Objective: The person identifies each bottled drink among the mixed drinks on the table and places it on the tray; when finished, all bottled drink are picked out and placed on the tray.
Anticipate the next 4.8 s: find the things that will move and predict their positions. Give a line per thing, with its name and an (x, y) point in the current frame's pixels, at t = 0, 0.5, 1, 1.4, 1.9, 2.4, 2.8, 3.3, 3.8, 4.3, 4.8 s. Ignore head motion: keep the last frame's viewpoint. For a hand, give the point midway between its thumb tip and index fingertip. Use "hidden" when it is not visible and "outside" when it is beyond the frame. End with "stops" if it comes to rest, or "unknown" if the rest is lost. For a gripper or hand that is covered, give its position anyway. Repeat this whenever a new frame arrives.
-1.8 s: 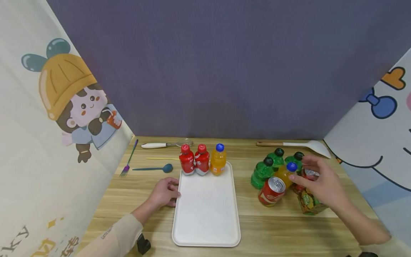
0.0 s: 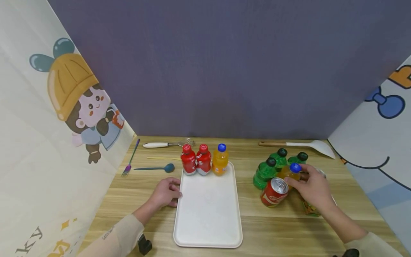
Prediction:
orange soda bottle with blue cap: (289, 175) (289, 175) (289, 176) (290, 175) (295, 170) (298, 164) (302, 158) (280, 151) (242, 154) (212, 164) (195, 172)
right hand: (296, 174) (295, 173) (296, 173) (299, 171) (306, 163) (310, 155) (314, 147) (289, 139) (245, 143) (211, 154) (192, 163)

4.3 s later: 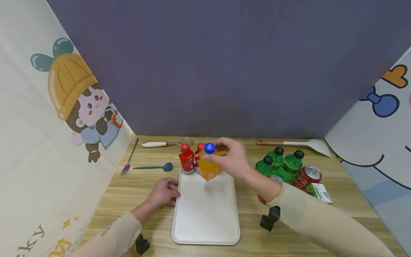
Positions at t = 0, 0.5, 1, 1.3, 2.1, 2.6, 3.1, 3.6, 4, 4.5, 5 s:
orange soda bottle with blue cap: (210, 163) (193, 171) (186, 174) stops
right hand: (209, 153) (190, 161) (183, 165) (182, 165) (183, 167) (190, 172) (216, 167) (250, 157) (280, 150) (304, 150) (307, 155)

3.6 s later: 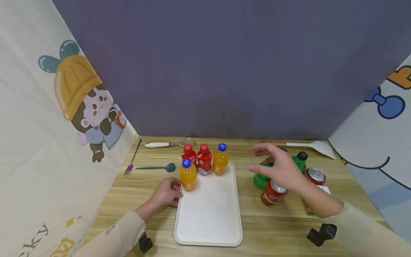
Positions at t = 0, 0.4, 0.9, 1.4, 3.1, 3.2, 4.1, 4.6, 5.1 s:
green soda bottle with black cap: (298, 163) (298, 163) (298, 163) (298, 163) (293, 168) (293, 167) (301, 150) (304, 137) (285, 137)
right hand: (253, 158) (283, 151) (308, 152) (311, 156) (302, 162) (303, 162) (316, 141) (318, 127) (297, 125)

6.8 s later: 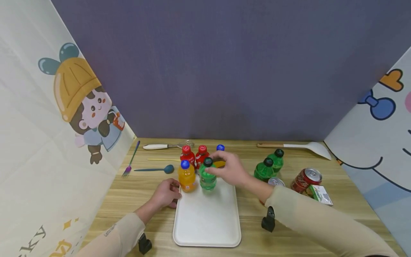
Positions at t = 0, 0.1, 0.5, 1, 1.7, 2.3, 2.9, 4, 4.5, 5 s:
right hand: (208, 167) (207, 168) (203, 171) (203, 170) (204, 170) (208, 171) (233, 152) (287, 145) (283, 153) (280, 156)

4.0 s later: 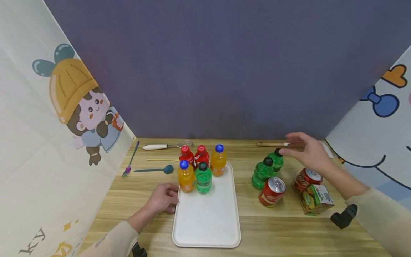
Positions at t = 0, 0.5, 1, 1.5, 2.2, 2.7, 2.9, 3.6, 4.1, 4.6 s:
green soda bottle with black cap: (275, 161) (275, 161) (275, 161) (274, 159) (274, 159) (275, 159) (276, 159) (278, 153) (282, 142) (279, 131)
right hand: (287, 145) (283, 152) (280, 155) (279, 157) (278, 156) (280, 155) (281, 154) (286, 145) (291, 130) (289, 118)

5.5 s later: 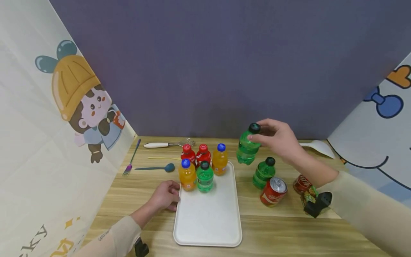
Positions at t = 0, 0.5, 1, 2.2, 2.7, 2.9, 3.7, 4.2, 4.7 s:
green soda bottle with black cap: (249, 144) (231, 160) (225, 171) (223, 177) stops
right hand: (253, 133) (233, 153) (226, 164) (225, 171) (229, 170) (234, 167) (270, 150) (279, 156) (275, 164)

